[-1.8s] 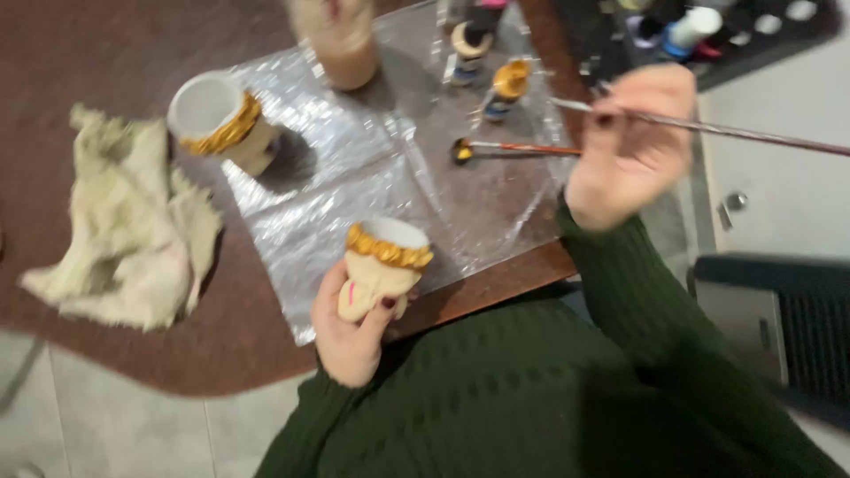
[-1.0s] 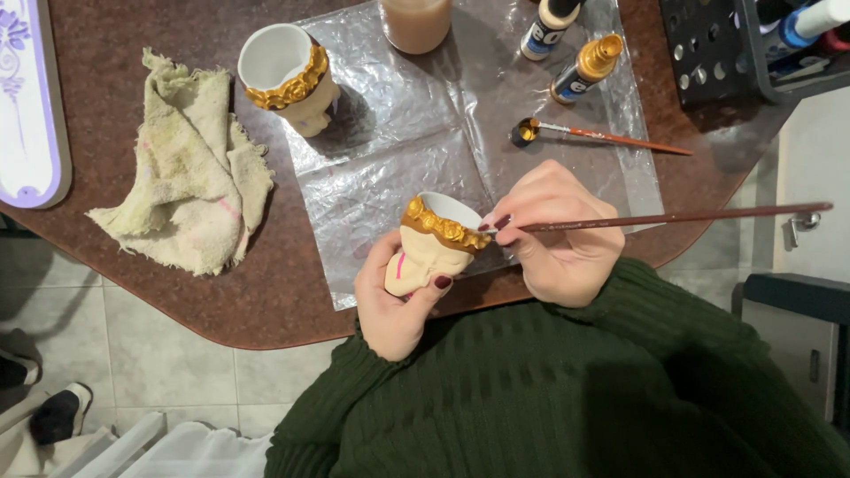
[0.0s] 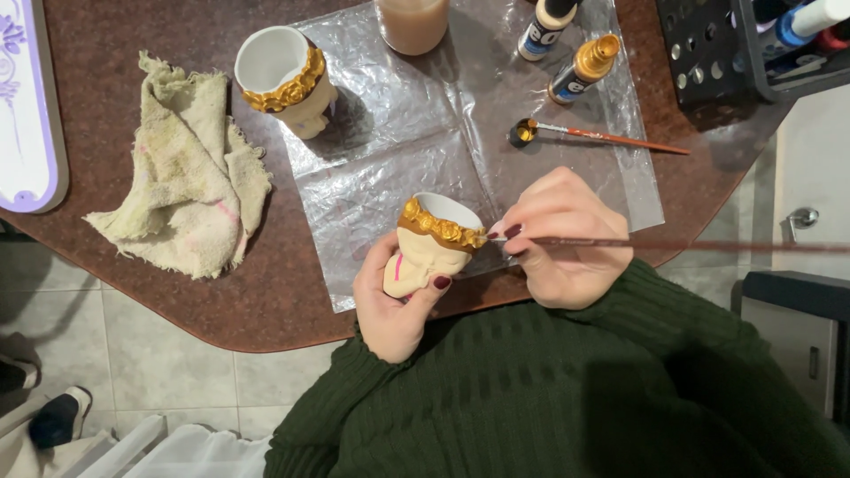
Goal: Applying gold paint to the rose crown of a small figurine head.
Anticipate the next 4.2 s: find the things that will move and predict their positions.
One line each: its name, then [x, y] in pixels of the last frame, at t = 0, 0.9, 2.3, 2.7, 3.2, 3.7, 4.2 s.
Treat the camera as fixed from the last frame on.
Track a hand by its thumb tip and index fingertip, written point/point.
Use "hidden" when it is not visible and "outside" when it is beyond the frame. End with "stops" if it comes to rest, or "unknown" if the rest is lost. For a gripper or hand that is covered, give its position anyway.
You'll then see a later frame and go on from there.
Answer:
long dark red paintbrush: [671, 244] [709, 161] hidden outside [750, 87] [756, 93] [640, 276]
left hand: [445, 277]/[419, 232] [445, 273]/[420, 230] [445, 270]/[421, 228] [445, 270]/[421, 226] [449, 272]/[423, 229] [444, 271]/[423, 230] [415, 271]/[421, 238]
right hand: [503, 242]/[520, 227] [674, 180]/[673, 162] unknown

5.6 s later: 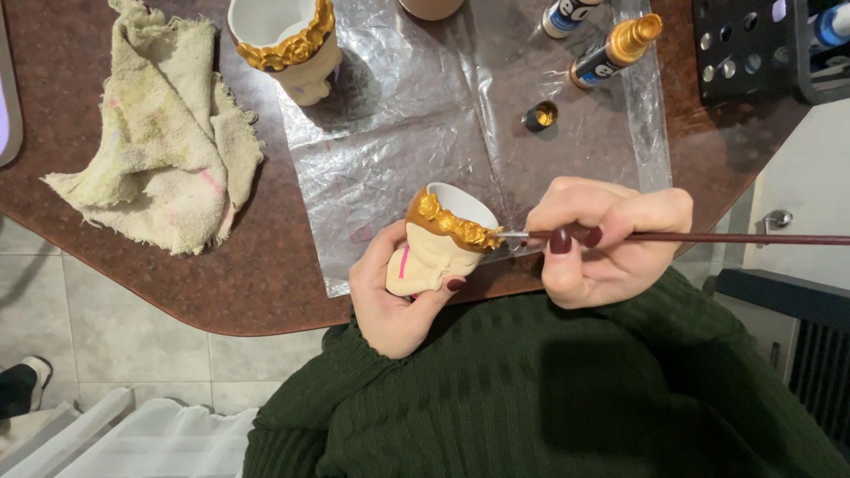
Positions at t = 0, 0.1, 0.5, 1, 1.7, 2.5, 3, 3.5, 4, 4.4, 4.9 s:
long dark red paintbrush: [680, 238] [680, 238] [684, 243] [679, 264] [678, 293] [681, 291] [672, 309] [676, 300] [672, 297] [670, 301] [670, 306]
right hand: [555, 228]/[616, 214] [560, 228]/[623, 214] [559, 230]/[620, 216] [548, 242]/[612, 228] [544, 251]/[617, 245] [549, 250]/[628, 240] [539, 267]/[614, 253] [541, 258]/[608, 253] stops

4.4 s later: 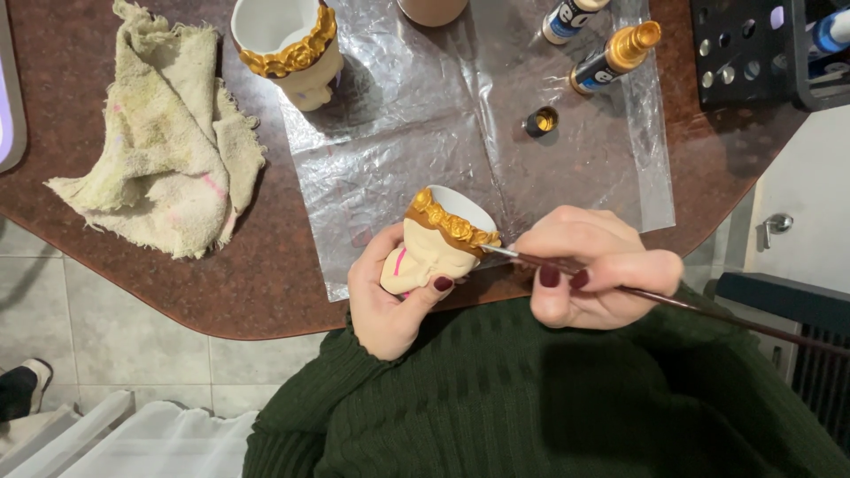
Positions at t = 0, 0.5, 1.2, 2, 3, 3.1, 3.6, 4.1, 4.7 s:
long dark red paintbrush: [668, 301] [668, 306] [682, 303] [824, 72] [754, 223] [699, 258] [667, 273] [654, 275] [651, 276]
left hand: [449, 278]/[429, 228] [448, 280]/[429, 230] [449, 280]/[430, 230] [447, 271]/[433, 226] [436, 259]/[436, 227] [438, 261]/[438, 229] stops
right hand: [532, 266]/[601, 251] [535, 261]/[604, 255] [556, 256]/[629, 253] [723, 27]/[714, 38] [649, 201]/[662, 187] [590, 233]/[592, 221] [558, 249]/[554, 240] [552, 253]/[550, 242] [551, 252]/[548, 241]

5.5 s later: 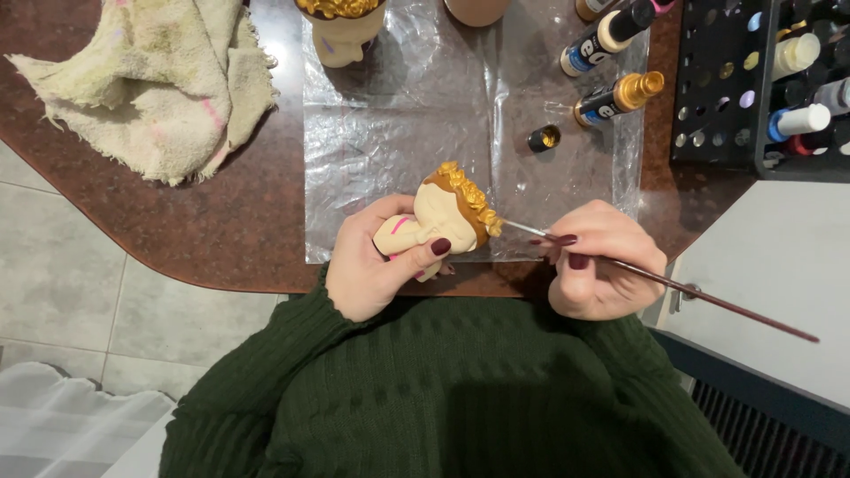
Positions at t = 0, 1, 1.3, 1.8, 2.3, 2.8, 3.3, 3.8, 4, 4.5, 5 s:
small figurine pot with gold rose crown and pink stripe: [438, 222] [433, 205] stops
long dark red paintbrush: [657, 278] [572, 306] [573, 306] [573, 305] [574, 303] stops
left hand: [440, 246]/[439, 220] [450, 234]/[421, 203] stops
right hand: [573, 244]/[581, 233] [514, 258]/[523, 244] [516, 260]/[525, 245] [517, 259]/[524, 246] [519, 256]/[525, 244] stops

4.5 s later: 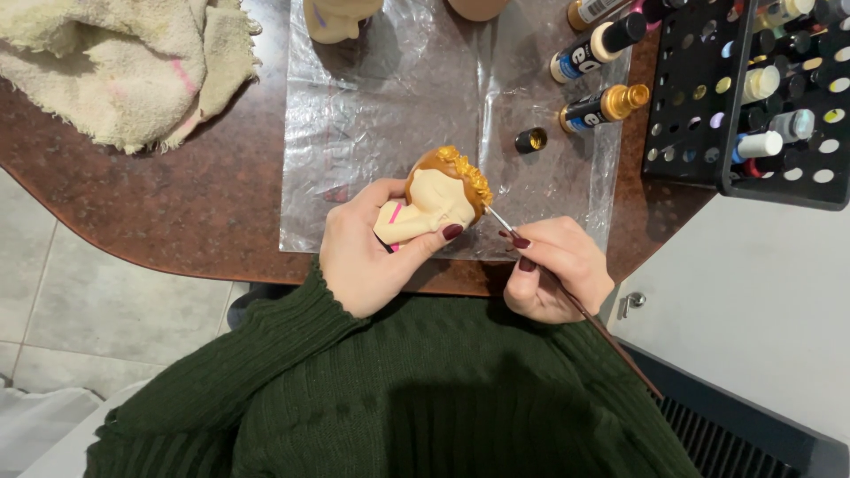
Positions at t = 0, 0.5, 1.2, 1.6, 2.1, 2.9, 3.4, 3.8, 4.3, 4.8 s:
small figurine pot with gold rose crown and pink stripe: [433, 200] [432, 201] [421, 188] [428, 193] [435, 201] [436, 204] [435, 204] [435, 204] [433, 205] [438, 217]
long dark red paintbrush: [574, 300] [575, 302] [640, 268] [611, 275] [611, 283] [583, 297] [588, 300] [590, 300] [587, 301] [708, 278]
left hand: [452, 233]/[421, 193] [450, 234]/[419, 195] [420, 200]/[426, 199] [437, 221]/[425, 202] [446, 235]/[423, 198] [448, 237]/[422, 196] [449, 238]/[422, 197] [448, 238]/[421, 197] [447, 239]/[421, 198] [442, 251]/[432, 213]
right hand: [521, 252]/[528, 239] [522, 255]/[529, 242] [614, 231]/[624, 218] [568, 234]/[581, 223] [554, 248]/[582, 243] [531, 251]/[564, 252] [532, 252]/[564, 253] [531, 254]/[563, 253] [528, 252]/[560, 253] [663, 220]/[677, 215]

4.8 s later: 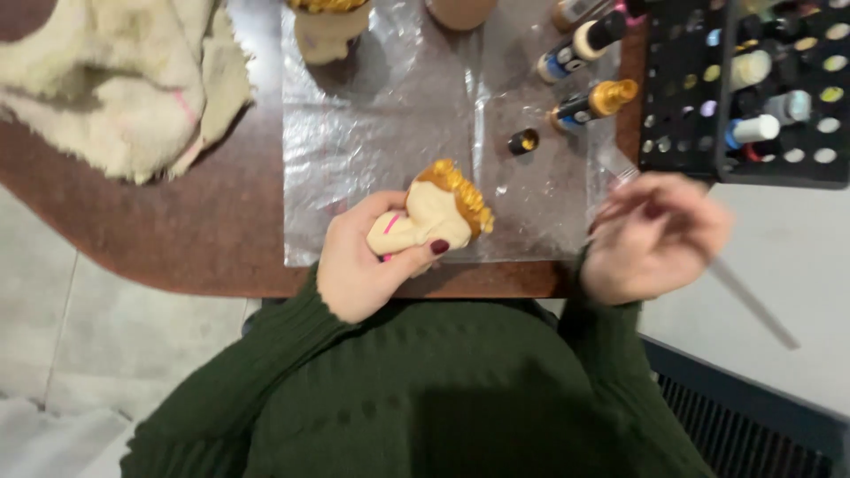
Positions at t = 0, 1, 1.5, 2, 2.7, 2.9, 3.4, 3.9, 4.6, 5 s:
small figurine pot with gold rose crown and pink stripe: [430, 215] [434, 225] [433, 217] [432, 226] [433, 233] stops
long dark red paintbrush: [704, 255] [711, 148] [756, 214] [628, 297] [634, 252] [633, 252] [634, 263] stops
left hand: [436, 248]/[425, 212] [429, 241]/[436, 223] [424, 224]/[430, 226] [434, 251]/[434, 227] [445, 269]/[426, 218] [444, 269]/[425, 218] [445, 269]/[425, 220] stops
right hand: [655, 200]/[669, 194] [678, 94]/[681, 97] [703, 170]/[716, 169] [558, 255]/[572, 245] [553, 244]/[579, 234] [550, 241]/[577, 232] [548, 243]/[578, 239] [555, 245]/[582, 238] [542, 247]/[571, 241] [543, 241]/[573, 236]

